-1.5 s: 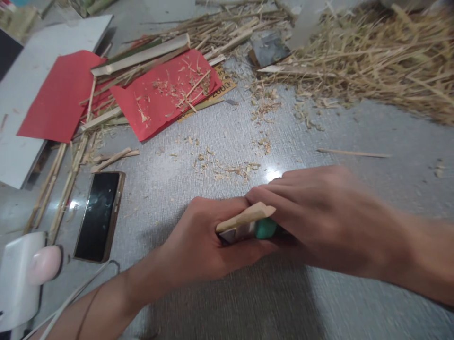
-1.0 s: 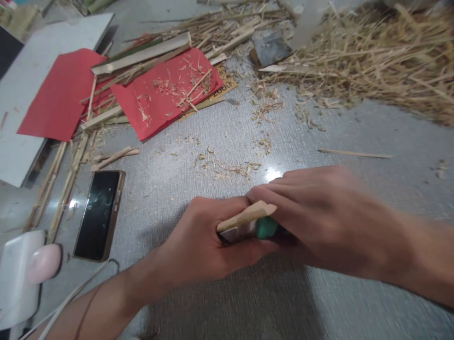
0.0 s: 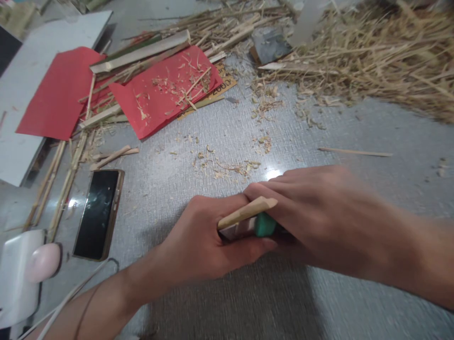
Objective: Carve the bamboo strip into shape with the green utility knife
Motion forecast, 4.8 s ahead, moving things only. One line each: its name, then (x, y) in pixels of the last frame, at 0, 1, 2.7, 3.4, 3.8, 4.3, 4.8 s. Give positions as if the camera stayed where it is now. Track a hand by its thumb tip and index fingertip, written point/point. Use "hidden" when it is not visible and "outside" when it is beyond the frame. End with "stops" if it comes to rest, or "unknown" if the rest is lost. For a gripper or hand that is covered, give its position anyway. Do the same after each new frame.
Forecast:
right hand: (253, 225)/(252, 208) (254, 221)/(252, 209) (254, 217)/(251, 205) (254, 217)/(256, 214) (256, 218)/(257, 213) (255, 215)/(254, 212) (255, 215)/(256, 213)

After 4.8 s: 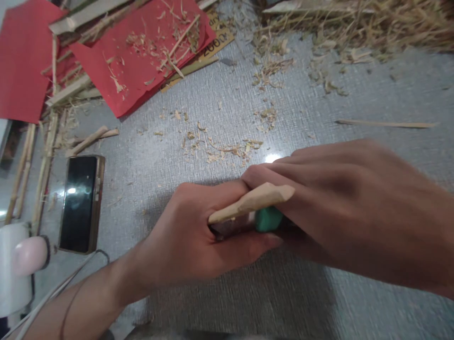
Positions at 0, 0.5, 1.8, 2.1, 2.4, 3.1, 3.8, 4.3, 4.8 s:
carved bamboo strip: (250, 203) (250, 203) (258, 199) (258, 200) (254, 202) (245, 205) (240, 201) (248, 204) (245, 203)
left hand: (273, 239)/(246, 230) (271, 239)/(248, 231) (277, 237)/(241, 231) (281, 237)/(245, 232) (276, 240)/(244, 232) (276, 242)/(245, 232) (267, 231)/(250, 228) (266, 235)/(244, 233) (273, 239)/(247, 234)
right hand: (255, 203)/(256, 202) (257, 202)/(257, 201) (261, 202)/(257, 196) (261, 201)/(251, 195) (258, 205)/(268, 209) (257, 203)/(255, 201) stops

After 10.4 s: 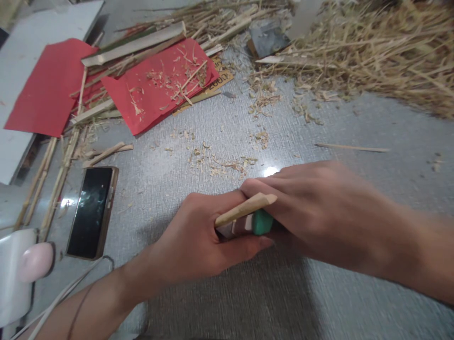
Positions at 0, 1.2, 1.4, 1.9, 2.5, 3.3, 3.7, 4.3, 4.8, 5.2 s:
carved bamboo strip: (245, 209) (247, 208) (247, 208) (248, 208) (248, 208) (246, 208) (246, 209) (244, 208) (239, 202) (239, 206)

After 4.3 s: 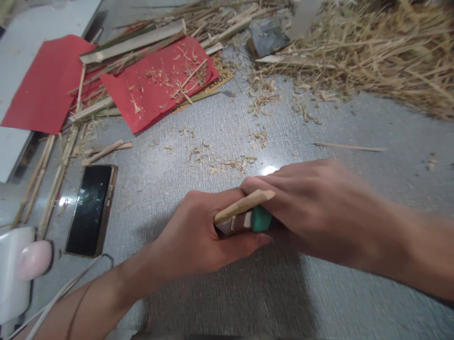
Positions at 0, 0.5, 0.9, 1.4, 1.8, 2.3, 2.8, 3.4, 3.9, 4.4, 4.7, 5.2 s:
carved bamboo strip: (243, 206) (238, 200) (238, 204) (236, 207) (220, 195) (222, 200) (225, 204) (228, 208) (210, 207) (222, 204) (226, 207) (220, 198)
green utility knife: (260, 219) (258, 216) (260, 218) (261, 219) (284, 202) (281, 219) (266, 232) (263, 226) (267, 202) (261, 225) (263, 229) (261, 212)
left hand: (264, 237)/(248, 232) (263, 229)/(241, 229) (267, 236)/(241, 231) (278, 248)/(241, 233) (208, 212)/(247, 211) (230, 234)/(238, 206) unknown
right hand: (259, 206)/(254, 206) (258, 201)/(253, 203) (257, 204)/(251, 203) (256, 207)/(251, 204) (264, 194)/(262, 189) (258, 210)/(255, 205) (248, 239)/(253, 222) (246, 237)/(252, 221) (240, 222)/(249, 204) (241, 243)/(245, 225) (242, 243)/(252, 232) (244, 228)/(250, 213)

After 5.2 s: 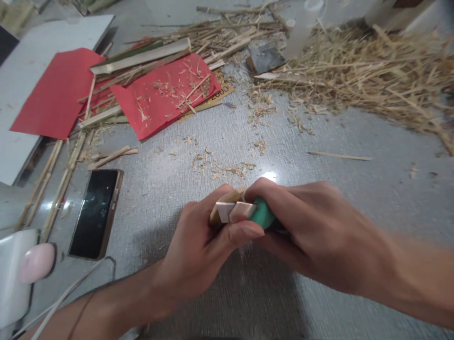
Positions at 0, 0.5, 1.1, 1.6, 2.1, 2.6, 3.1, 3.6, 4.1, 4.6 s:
carved bamboo strip: (223, 201) (221, 214) (227, 214) (220, 211) (228, 214) (223, 208) (223, 211) (224, 201) (221, 207) (203, 189)
green utility knife: (260, 214) (265, 224) (262, 229) (263, 221) (262, 236) (261, 222) (262, 231) (261, 215) (261, 223) (237, 194)
left hand: (273, 222)/(238, 240) (265, 233)/(230, 239) (282, 249)/(232, 240) (271, 230)/(232, 246) (283, 261)/(232, 238) (273, 234)/(231, 251) (276, 235)/(231, 243) (268, 215)/(239, 240) (267, 227)/(232, 237) (238, 200)/(213, 225)
right hand: (245, 229)/(250, 216) (246, 231)/(256, 224) (243, 237)/(254, 228) (238, 234)/(249, 223) (242, 246)/(249, 236) (237, 243)/(246, 225) (235, 247)/(245, 238) (238, 229)/(256, 224) (241, 237)/(245, 222) (214, 210)/(231, 196)

